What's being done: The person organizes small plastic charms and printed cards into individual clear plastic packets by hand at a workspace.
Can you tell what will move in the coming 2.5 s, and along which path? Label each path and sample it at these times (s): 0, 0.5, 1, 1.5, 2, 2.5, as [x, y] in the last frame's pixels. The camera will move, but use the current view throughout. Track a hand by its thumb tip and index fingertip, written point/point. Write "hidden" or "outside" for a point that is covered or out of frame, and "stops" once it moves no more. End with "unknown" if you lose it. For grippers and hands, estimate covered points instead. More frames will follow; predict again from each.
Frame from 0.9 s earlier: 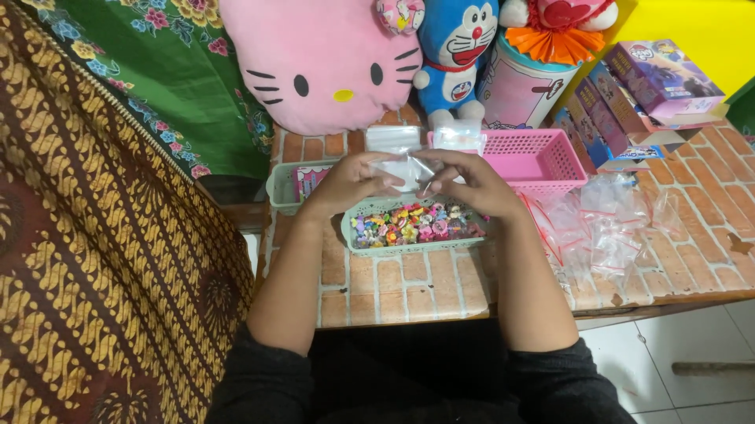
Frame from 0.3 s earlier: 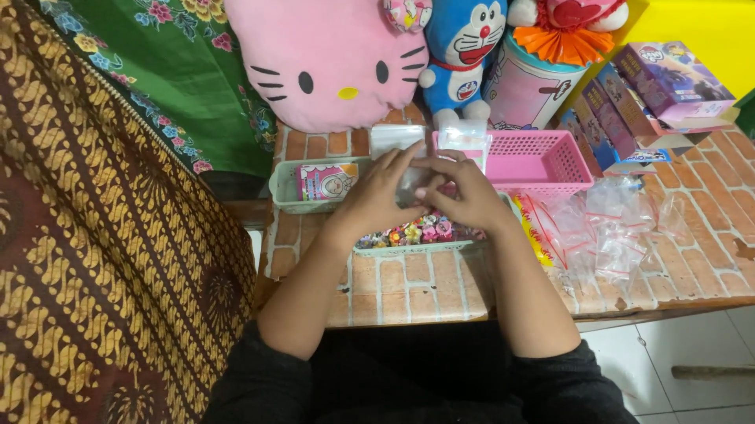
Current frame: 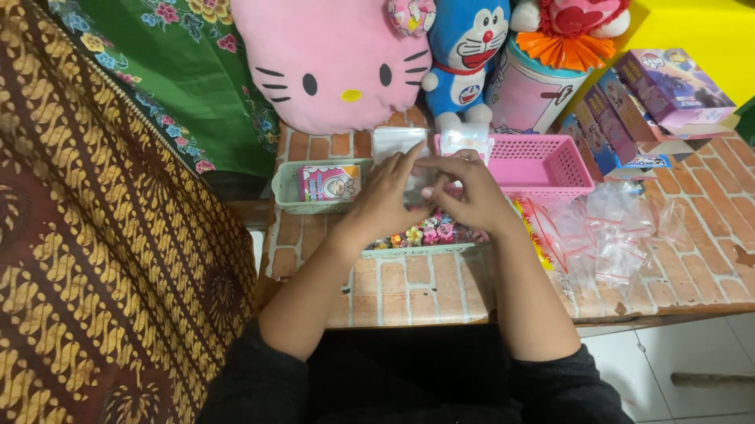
small clear plastic packet: [415, 186] [386, 211] [341, 227] [318, 247] [318, 250] [312, 248]
pink printed cartoon card: [332, 183] [332, 183] [332, 183] [332, 183] [320, 184] [349, 174]
left hand: [427, 212]/[424, 144] [398, 235]/[384, 176] [357, 242]/[333, 209] [341, 255]/[317, 224] [337, 253]/[314, 225] [334, 251]/[313, 224]
right hand: [422, 195]/[412, 164] [390, 236]/[376, 204] [351, 202]/[344, 194] [333, 190]/[329, 170] [337, 180]/[330, 177] [366, 168]/[365, 159]

